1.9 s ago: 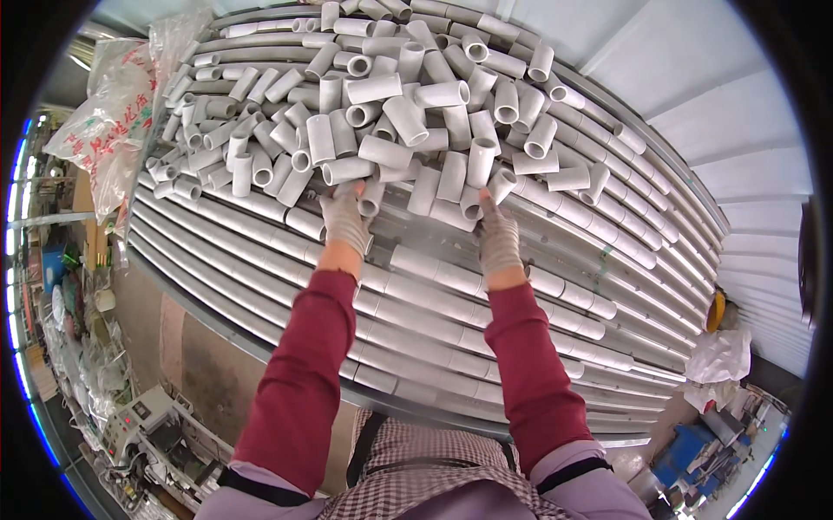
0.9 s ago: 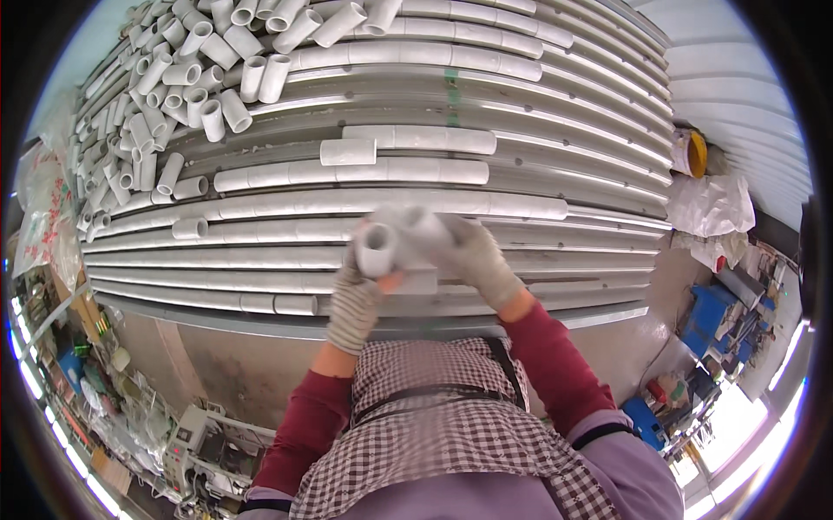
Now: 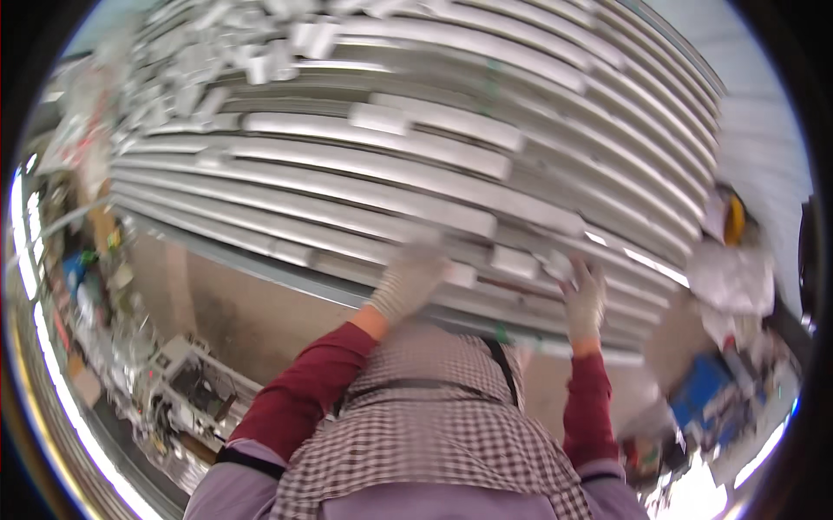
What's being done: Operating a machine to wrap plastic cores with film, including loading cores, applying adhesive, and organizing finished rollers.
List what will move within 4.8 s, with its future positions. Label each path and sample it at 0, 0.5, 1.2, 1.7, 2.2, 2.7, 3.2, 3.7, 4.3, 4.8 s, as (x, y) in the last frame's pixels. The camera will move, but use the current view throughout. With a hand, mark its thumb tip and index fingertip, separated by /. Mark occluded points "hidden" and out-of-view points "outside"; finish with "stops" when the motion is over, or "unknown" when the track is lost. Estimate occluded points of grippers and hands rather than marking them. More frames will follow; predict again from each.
short grey tube core: (224, 122) (224, 122) (226, 118) (246, 147) (263, 133) stops
short grey tube core: (211, 105) (211, 105) (211, 105) (228, 93) (231, 124) (223, 123) (215, 121) (215, 121) (215, 121) hidden
left hand: (441, 280)/(449, 269) (303, 214)/(299, 191) (239, 136)/(236, 116) (234, 107)/(228, 89) (232, 110)/(230, 101) (242, 103)/(243, 92) (254, 107)/(254, 92) (269, 108)/(277, 100) (653, 200)/(678, 183) (234, 99)/(233, 99)
right hand: (563, 287)/(572, 259) (516, 275)/(542, 251) (280, 128)/(276, 119) (275, 130)/(278, 126) (359, 107)/(374, 101) (293, 108)/(304, 93) (271, 110)/(280, 96) (272, 108)/(277, 102) (703, 209)/(699, 195) (275, 111)/(274, 102)

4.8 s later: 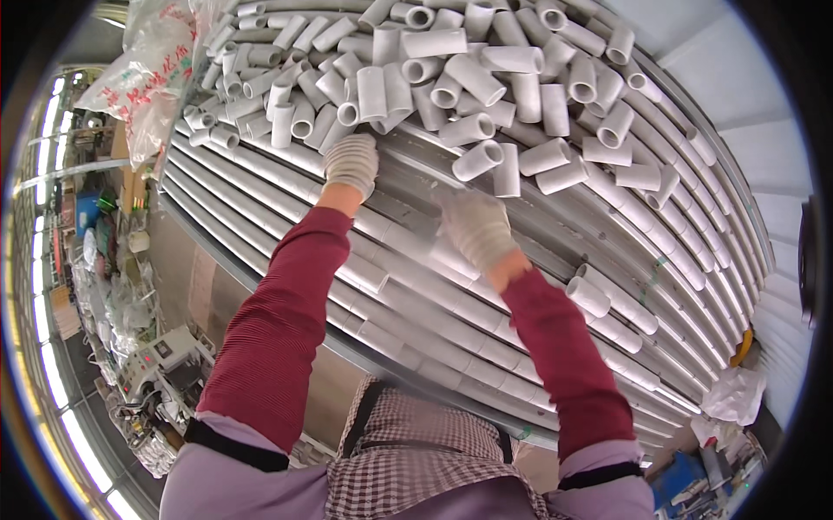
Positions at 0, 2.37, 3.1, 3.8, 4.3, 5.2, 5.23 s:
short grey tube core: (588, 296) (606, 331) hidden hidden hidden hidden hidden
bunch of grey tube cores: hidden (326, 129) (326, 129) (346, 128) (634, 347) (648, 352) (651, 345)
left hand: (365, 151)/(361, 150) (507, 346)/(500, 340) (405, 208)/(404, 176) (327, 147)/(323, 121) (617, 360)/(629, 320) (454, 398)/(462, 388) (453, 402)/(460, 392)
right hand: (448, 215)/(445, 200) (578, 328)/(600, 312) (721, 388)/(722, 363) (342, 152)/(345, 141) (628, 366)/(653, 338) (633, 343)/(640, 322) (636, 342)/(645, 322)

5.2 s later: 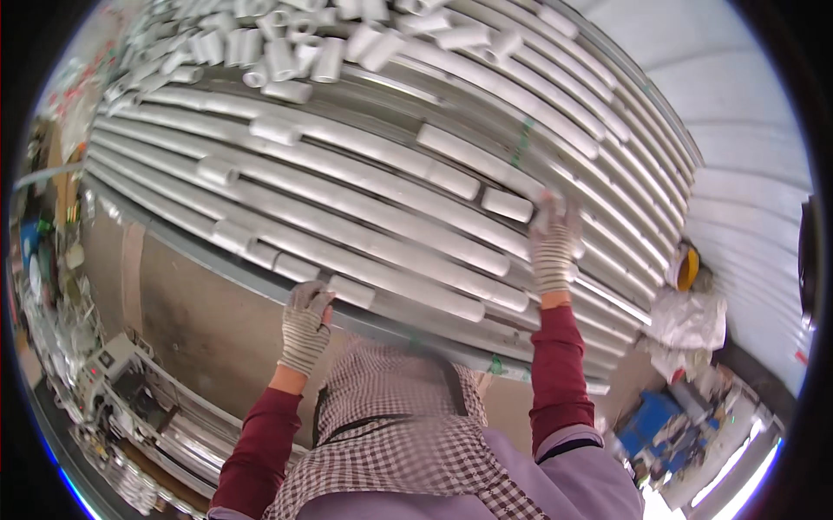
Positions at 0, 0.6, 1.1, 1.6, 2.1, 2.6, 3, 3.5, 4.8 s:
left hand: (328, 310)/(332, 295) (306, 408)/(304, 402) (326, 431)/(320, 423) (371, 490)/(368, 488) outside outside outside outside outside
right hand: (536, 226)/(538, 200) (580, 232)/(585, 208) (489, 200)/(496, 179) (248, 400)/(236, 399) (264, 513)/(263, 512) outside outside outside outside/(229, 517)

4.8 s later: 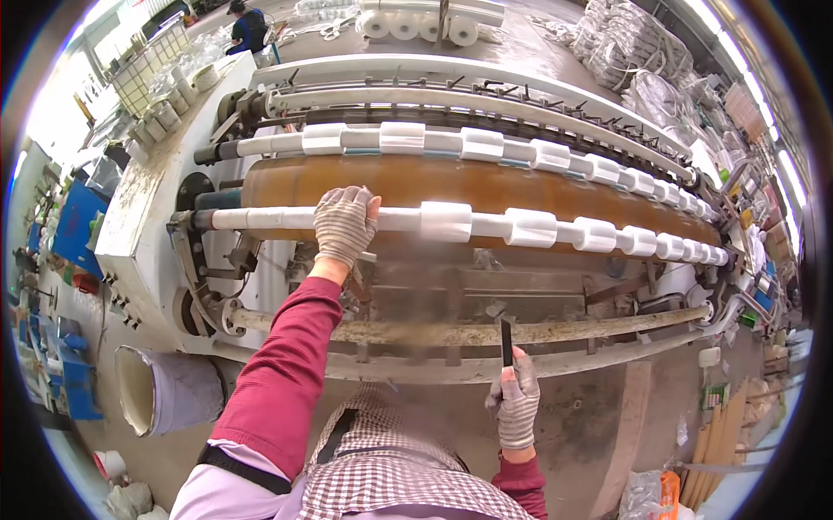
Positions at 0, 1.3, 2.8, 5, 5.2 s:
black blade knife with white handle: (506, 343) (464, 298) hidden (660, 142) hidden
left hand: (374, 199)/(368, 199) (376, 195)/(368, 196) (316, 97)/(318, 90) (586, 199)/(571, 192) (610, 148)/(601, 146)
right hand: (511, 367)/(511, 352) (477, 337)/(481, 309) (299, 100)/(270, 87) (643, 153)/(635, 142) (625, 127)/(617, 116)

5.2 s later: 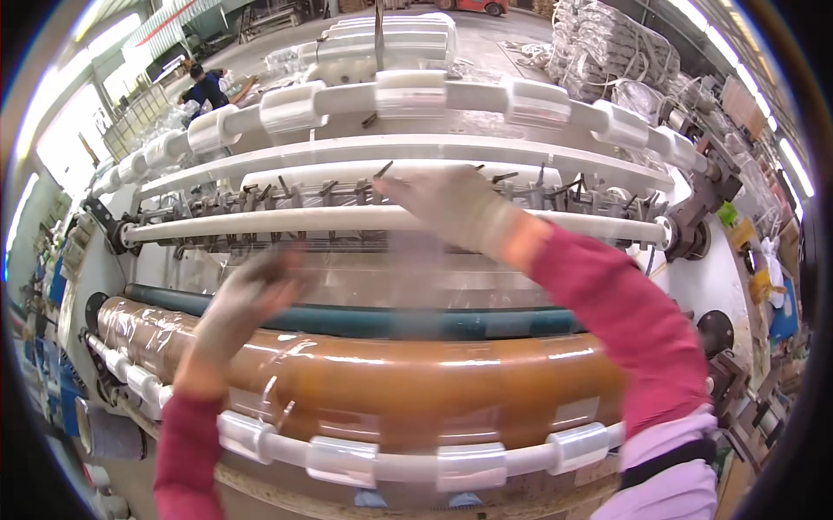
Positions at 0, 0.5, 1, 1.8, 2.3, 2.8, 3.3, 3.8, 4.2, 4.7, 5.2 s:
black blade knife with white handle: hidden hidden hidden hidden hidden outside (92, 412) (69, 334) (57, 310) stops
left hand: (285, 304)/(298, 289) (426, 282)/(419, 250) (554, 318)/(551, 301) (660, 265)/(654, 257) (642, 491)/(643, 480) outside outside (74, 440)/(72, 438) (71, 382)/(70, 382) (84, 399)/(83, 399) (57, 369)/(46, 352)
right hand: (410, 205)/(387, 185) (527, 212)/(502, 185) (614, 220)/(600, 202) (676, 243)/(661, 234) (682, 306)/(678, 304) outside (95, 429)/(95, 419) (67, 347)/(67, 339) (61, 342)/(59, 338) (61, 348)/(58, 344) (61, 340)/(68, 332)

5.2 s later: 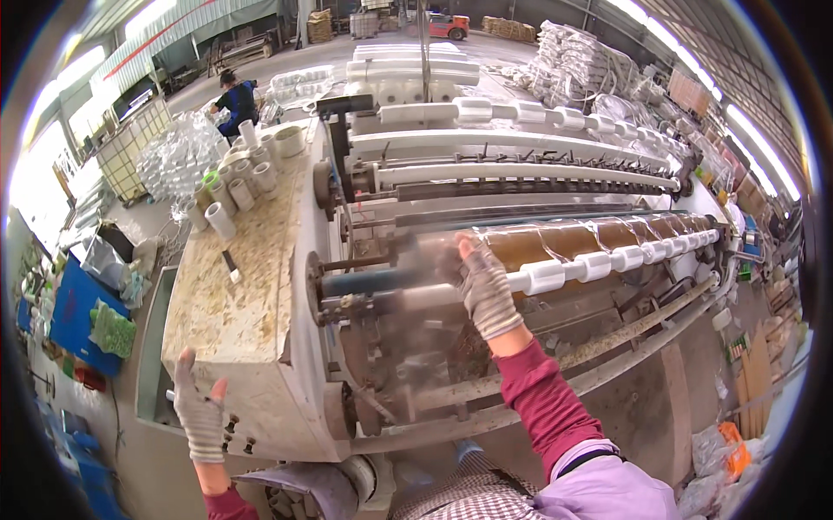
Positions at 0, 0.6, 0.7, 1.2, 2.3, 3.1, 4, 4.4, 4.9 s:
long metal winding shaft: (553, 117) (557, 154) (566, 156) (555, 146) (577, 161) (584, 151) (584, 151) (607, 172) (534, 180)
short grey tube core: (397, 114) (404, 182) (335, 195) (204, 225) (190, 233) (190, 233) hidden hidden hidden
bunch of film rolls and cores: (474, 110) (474, 110) (474, 110) (474, 110) (554, 159) (108, 257) hidden hidden hidden
bunch of film rolls and cores: hidden hidden hidden hidden (625, 149) (625, 149) (625, 149) (625, 163) (599, 157)
left hand: (219, 384)/(186, 351) (400, 212)/(385, 173) (347, 207)/(328, 185) (224, 227)/(213, 217) (531, 164)/(527, 158) (87, 304)/(76, 307) (461, 264)/(437, 214) (623, 174)/(625, 150) (514, 176)/(502, 154)
right hand: (458, 243)/(449, 238) (490, 149)/(482, 149) (498, 145)/(484, 147) outside (595, 145)/(578, 143) (102, 224)/(109, 221) (660, 193)/(644, 196) (666, 152)/(653, 155) (638, 146)/(628, 144)

